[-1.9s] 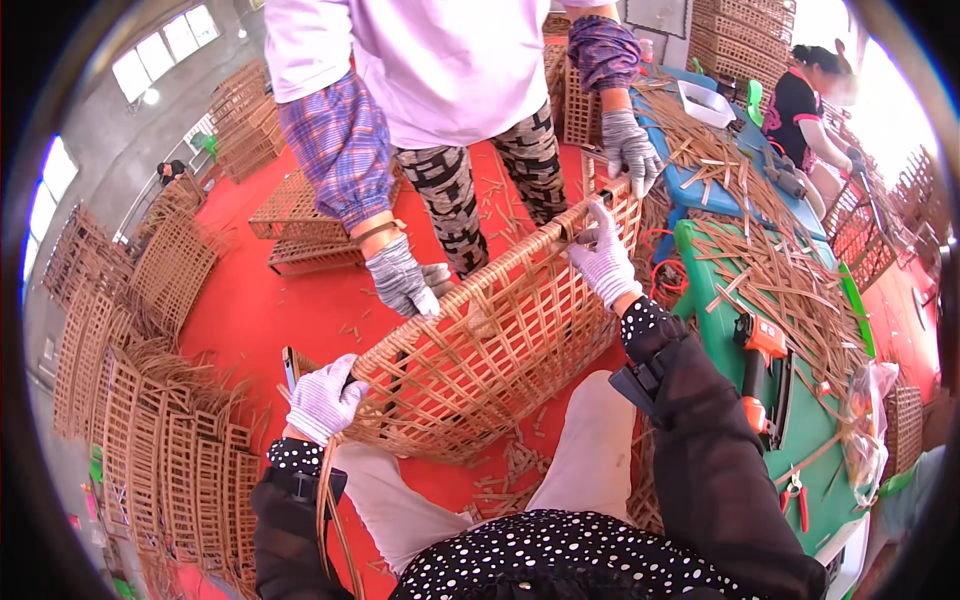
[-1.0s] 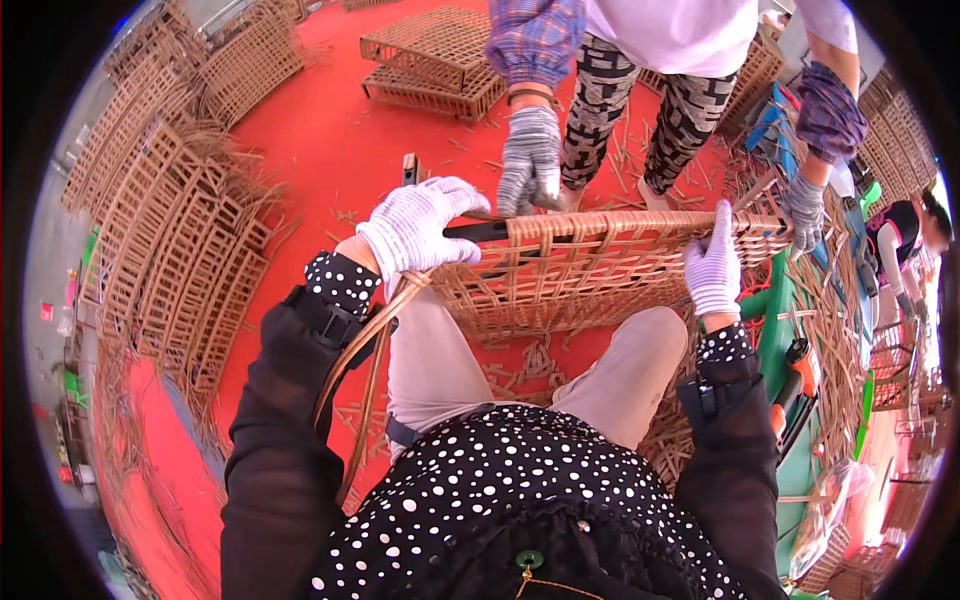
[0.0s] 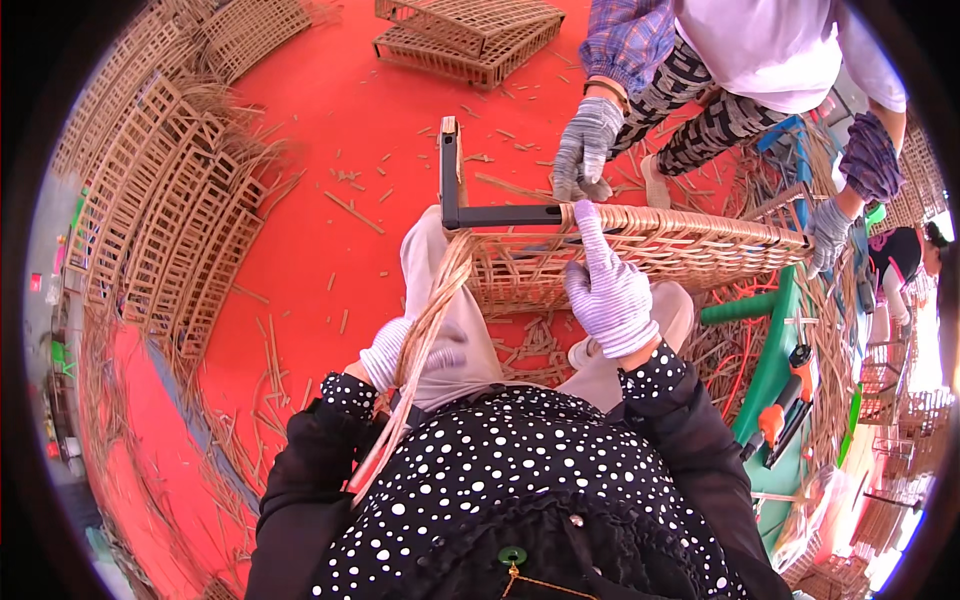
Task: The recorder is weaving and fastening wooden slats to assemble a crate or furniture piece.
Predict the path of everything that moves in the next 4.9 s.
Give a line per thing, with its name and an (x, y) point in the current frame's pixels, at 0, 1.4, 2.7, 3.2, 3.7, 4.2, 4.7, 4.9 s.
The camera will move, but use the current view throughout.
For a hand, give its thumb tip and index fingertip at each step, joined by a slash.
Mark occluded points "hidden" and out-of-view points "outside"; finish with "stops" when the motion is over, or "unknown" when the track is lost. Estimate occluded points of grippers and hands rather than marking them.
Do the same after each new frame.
woven wicker tray with black metal frame: (607, 255) (622, 254) (634, 197) (604, 296) (597, 301) (662, 275) (660, 282) (682, 290)
left hand: (452, 353)/(452, 336) (406, 411)/(414, 394) (572, 145)/(559, 115) (535, 397)/(554, 351) (542, 391)/(553, 345) (543, 365)/(539, 330) (536, 325)/(530, 293) (538, 297)/(541, 266)
right hand: (579, 265)/(585, 202) (644, 259)/(658, 226) (675, 170)/(694, 147) (679, 388)/(683, 335) (668, 387)/(664, 342) (644, 353)/(649, 326) (823, 343)/(855, 321) unknown

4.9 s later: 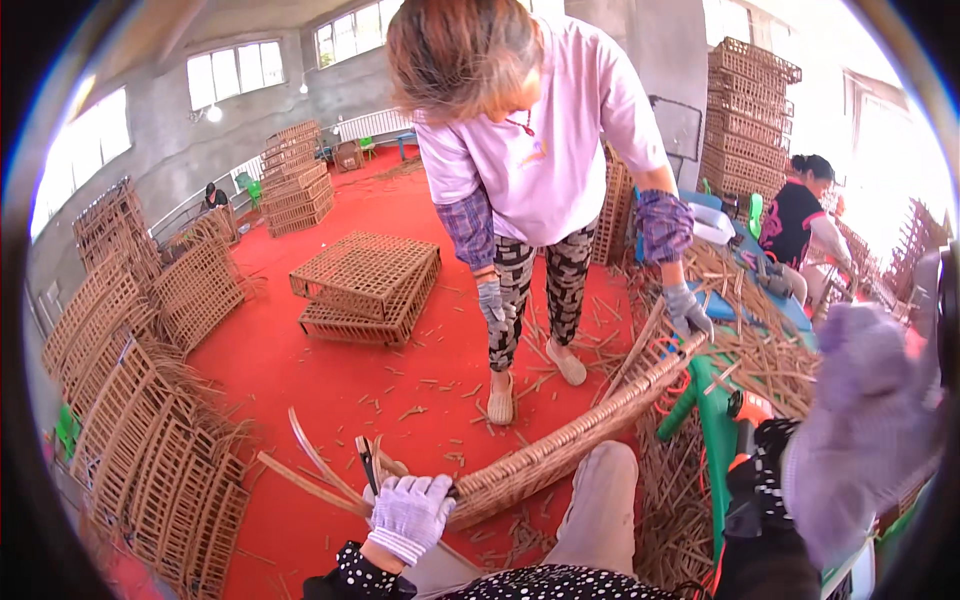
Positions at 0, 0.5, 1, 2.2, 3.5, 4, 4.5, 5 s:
woven wicker tray with black metal frame: (555, 450) (544, 428) (504, 393) (466, 356) (403, 369) (406, 374) (418, 373) (399, 370)
left hand: (450, 505)/(443, 484) (405, 473)/(406, 451) (387, 408)/(391, 376) (319, 410)/(306, 388) (298, 466)/(284, 453) (311, 466)/(297, 461) (312, 462)/(300, 456) (307, 462)/(295, 463)
right hand: (801, 474)/(849, 328) (855, 545)/(904, 418) (811, 512)/(859, 395) (524, 540)/(516, 532) (553, 420)/(560, 404) (550, 422)/(557, 406) (534, 409)/(539, 389) (537, 398)/(540, 376)

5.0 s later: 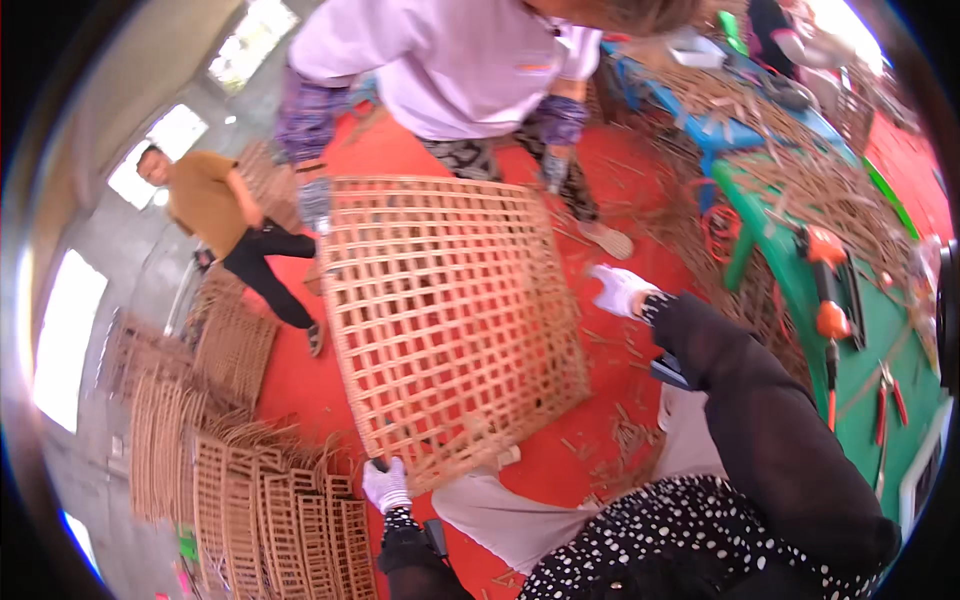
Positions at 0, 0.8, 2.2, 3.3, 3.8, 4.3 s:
woven wicker tray with black metal frame: (447, 322) (456, 347) (573, 370) (681, 278) (683, 336) (645, 347)
small red and black key fob: hidden hidden (182, 586) (354, 338) (871, 504) hidden
left hand: (395, 457)/(386, 463) (432, 483)/(419, 488) (493, 393)/(475, 386) (520, 449)/(498, 441) (533, 428)/(510, 389) (526, 428)/(505, 398)
right hand: (600, 296)/(595, 271) (331, 266)/(293, 232) (394, 228)/(340, 162) (379, 367)/(366, 354) (886, 491)/(885, 489) unknown

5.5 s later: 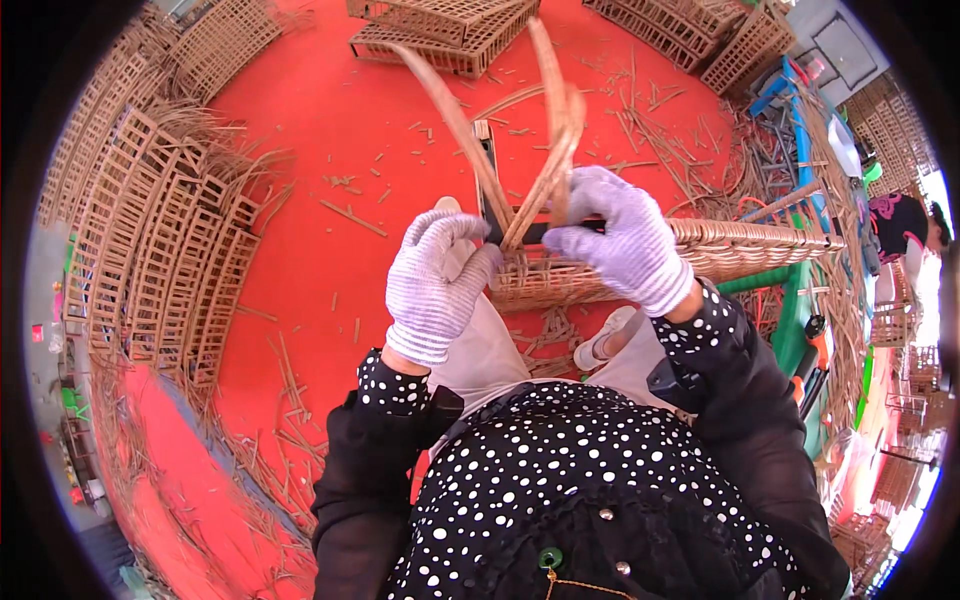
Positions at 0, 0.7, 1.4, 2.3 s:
woven wicker tray with black metal frame: (660, 255) (666, 263) (725, 245) (623, 244)
flat tan wrapping strip: (555, 112) (764, 160) (575, 79) (608, 172)
left hand: (498, 258)/(481, 226) (502, 280)/(534, 296) (574, 229)/(556, 210) (582, 189)/(548, 141)
right hand: (549, 243)/(566, 223) (725, 222)/(703, 221) (592, 184)/(590, 176) (656, 69)/(657, 94)

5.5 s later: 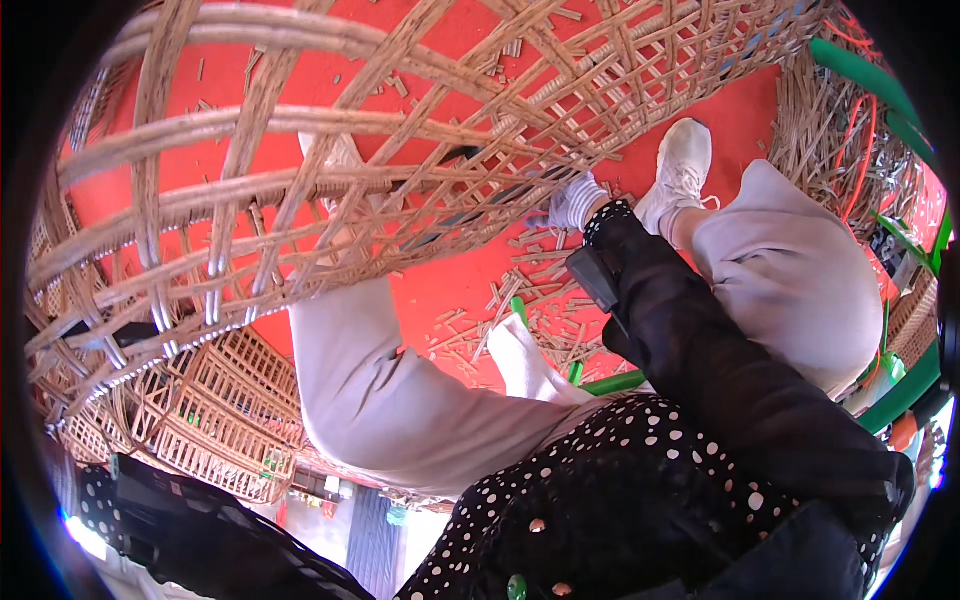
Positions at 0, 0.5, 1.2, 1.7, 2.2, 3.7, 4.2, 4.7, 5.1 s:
right hand: (532, 173)/(512, 170) (519, 198)/(521, 190) (446, 414)/(456, 395) unknown

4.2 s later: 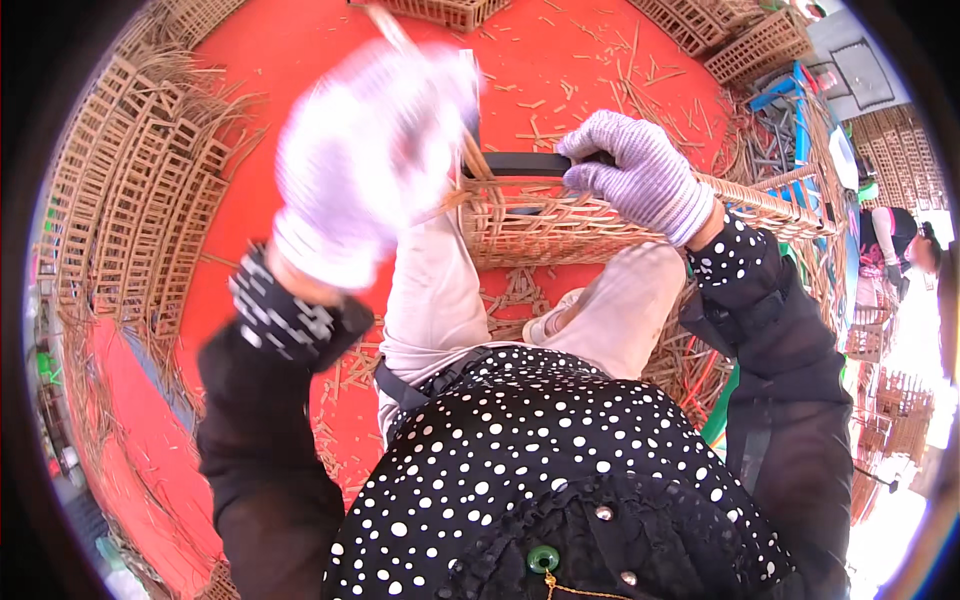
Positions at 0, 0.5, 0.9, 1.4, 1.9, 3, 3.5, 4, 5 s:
woven wicker tray with black metal frame: (622, 217) (626, 211) (612, 212) (632, 209) (646, 219) (632, 227) (633, 220) (628, 226) (709, 221)
flat tan wrapping strip: (413, 60) hidden hidden hidden (569, 148) (547, 195) (550, 168) (524, 157) hidden
left hand: (473, 113)/(481, 85) (533, 205)/(531, 200) (518, 245)/(503, 240) (585, 212)/(577, 217) (591, 95)/(584, 67) (578, 222)/(563, 256) (515, 128)/(515, 118) (537, 249)/(521, 175) (528, 204)/(545, 167)
right hand: (573, 173)/(569, 148) (576, 158)/(570, 135) (585, 178)/(582, 150) (579, 178)/(572, 154) (571, 194)/(586, 137) (558, 190)/(558, 158) (548, 198)/(551, 153) (553, 204)/(545, 165) (540, 198)/(568, 184)

